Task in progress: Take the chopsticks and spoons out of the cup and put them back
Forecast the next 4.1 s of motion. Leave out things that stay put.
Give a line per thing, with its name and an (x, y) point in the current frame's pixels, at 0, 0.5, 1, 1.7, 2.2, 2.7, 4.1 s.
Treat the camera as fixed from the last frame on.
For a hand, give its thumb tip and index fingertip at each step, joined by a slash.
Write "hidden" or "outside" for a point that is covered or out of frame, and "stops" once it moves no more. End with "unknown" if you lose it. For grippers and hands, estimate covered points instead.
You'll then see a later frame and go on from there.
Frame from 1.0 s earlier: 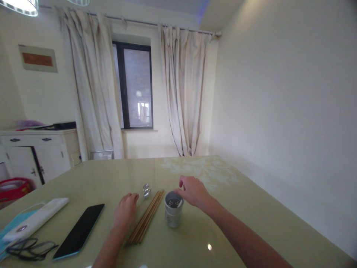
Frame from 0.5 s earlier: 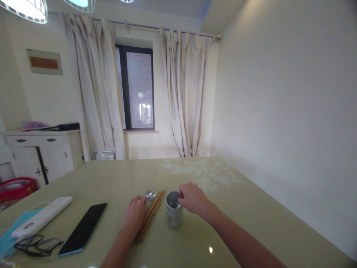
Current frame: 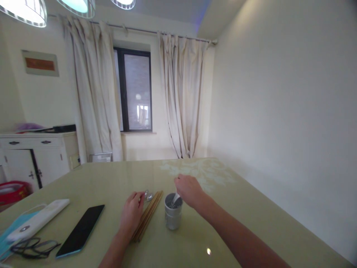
white ceramic spoon: (168, 195) (162, 187) (138, 196) (139, 197) stops
left hand: (143, 196)/(146, 196) (158, 190)/(160, 182) (134, 199)/(135, 201) (137, 199)/(137, 200) (151, 210)/(155, 203) (148, 217)/(156, 202) (156, 212)/(155, 203)

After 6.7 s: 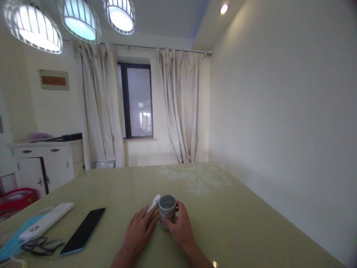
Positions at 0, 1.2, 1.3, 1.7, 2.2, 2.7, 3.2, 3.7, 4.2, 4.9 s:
grey utensil cup: (168, 211) (168, 210) (168, 210) (168, 210) (168, 210) (168, 210) (169, 209) (179, 211) (179, 214) (176, 218)
left hand: (153, 219)/(154, 208) (161, 221)/(165, 220) (161, 221)/(164, 222) (163, 221)/(163, 230) (162, 222)/(163, 231) (157, 217)/(158, 216) (158, 219)/(163, 209) (154, 217)/(155, 218) (155, 218)/(155, 220) (153, 205)/(155, 205)
right hand: (166, 217)/(173, 201) (179, 201)/(183, 213) (178, 201)/(183, 215) (179, 200)/(180, 218) (181, 199)/(180, 217) (178, 201)/(178, 204) (164, 218)/(172, 198) (175, 217)/(179, 202) (176, 222)/(179, 205) (182, 210)/(184, 197)

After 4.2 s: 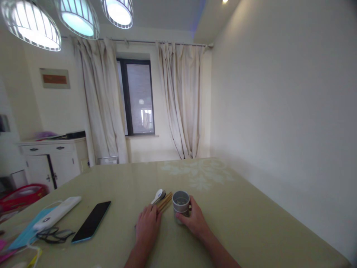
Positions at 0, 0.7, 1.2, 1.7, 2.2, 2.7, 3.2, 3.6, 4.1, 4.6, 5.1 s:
wooden chopstick: hidden (159, 192) (194, 173) (183, 193) (180, 192) (180, 192) (180, 192) (180, 192) hidden hidden hidden
wooden chopstick: hidden hidden hidden hidden (162, 191) (190, 180) (182, 190) (182, 189) hidden hidden hidden
wooden chopstick: hidden hidden hidden hidden hidden hidden hidden hidden (168, 186) (186, 181) (183, 190)
left hand: (158, 212)/(158, 213) (156, 199)/(158, 200) (158, 194)/(161, 195) (158, 212)/(159, 214) (159, 201)/(160, 204) (158, 199)/(160, 199) (159, 211)/(160, 213) (159, 207)/(161, 210) (166, 195)/(167, 190) (157, 202)/(159, 200) (159, 211)/(160, 213)
right hand: (178, 215)/(181, 199) (184, 203)/(186, 192) (197, 168)/(194, 170) (182, 182)/(181, 188) (185, 183)/(182, 187) (192, 168)/(189, 171) (180, 184)/(182, 193) (179, 184)/(180, 191) (181, 178)/(180, 179) (186, 168)/(185, 174) (181, 181)/(182, 191)

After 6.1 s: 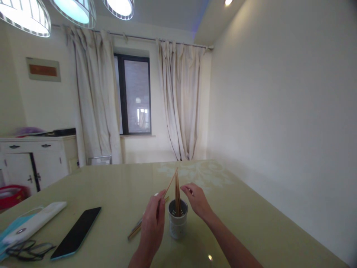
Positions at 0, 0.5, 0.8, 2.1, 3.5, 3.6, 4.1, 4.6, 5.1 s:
metal spoon: hidden hidden hidden hidden hidden hidden (156, 204) (155, 182) (170, 195)
wooden chopstick: (167, 190) (187, 177) (182, 187) hidden hidden hidden hidden hidden hidden
wooden chopstick: hidden hidden hidden (149, 217) (188, 193) (185, 196) (186, 193) (183, 194) (182, 194)
left hand: (163, 201)/(166, 193) (156, 198)/(160, 197) (151, 213)/(153, 213) (156, 202)/(158, 204) (150, 211)/(151, 212) (149, 212)/(151, 212) (153, 208)/(154, 212) (155, 181)/(156, 179) (173, 196)/(171, 198)
right hand: (182, 186)/(180, 192) (193, 165)/(189, 168) (180, 173)/(179, 174) (189, 168)/(189, 174) (189, 185)/(187, 189) (185, 187)/(183, 191) (185, 188)/(184, 192) (184, 189)/(182, 191) (181, 191)/(179, 193)

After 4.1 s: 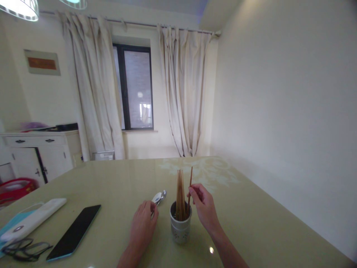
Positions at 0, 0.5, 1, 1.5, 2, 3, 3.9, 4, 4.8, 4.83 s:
grey utensil cup: (180, 223) (180, 223) (180, 223) (180, 223) (180, 223) (180, 223) (182, 222) (182, 222) (206, 198) (208, 197)
white ceramic spoon: (156, 199) (156, 199) (156, 199) (157, 199) (153, 188) (181, 210) (211, 188) stops
metal spoon: (158, 203) (156, 181) (173, 194) (210, 178) stops
metal spoon: hidden hidden (155, 213) (155, 213) (155, 213) (152, 198) (215, 184) stops
left hand: (155, 206)/(156, 210) (157, 180)/(157, 177) (176, 195)/(174, 197) (150, 198)/(150, 198) (148, 192)/(148, 196) (151, 201)/(152, 204) (176, 208)/(175, 197) (179, 214)/(176, 198) (179, 224)/(176, 211) (179, 223)/(175, 213)
right hand: (189, 188)/(188, 191) (188, 189)/(185, 190) (185, 191)/(182, 193) (185, 191)/(182, 194) (192, 189)/(189, 187) (182, 197)/(180, 198) (190, 190)/(190, 188) (192, 194)/(192, 191) (202, 192)/(209, 184) (203, 191)/(210, 183)

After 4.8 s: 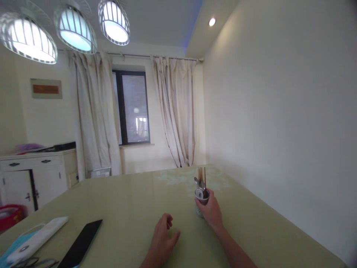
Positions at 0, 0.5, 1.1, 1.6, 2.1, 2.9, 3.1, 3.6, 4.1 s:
left hand: (177, 231)/(173, 222) (172, 220)/(169, 224) (174, 233)/(180, 231) (177, 236)/(182, 234) (179, 238)/(184, 237) (179, 243)/(186, 238) (179, 245)/(185, 235) (180, 230)/(184, 232) (170, 217)/(169, 231)
right hand: (198, 197)/(204, 190) (183, 207)/(189, 191) (161, 229)/(157, 225) (162, 236)/(158, 230) (161, 241)/(161, 231) (162, 241)/(162, 232) (164, 232)/(164, 232) (188, 197)/(187, 197) (197, 190)/(210, 186)

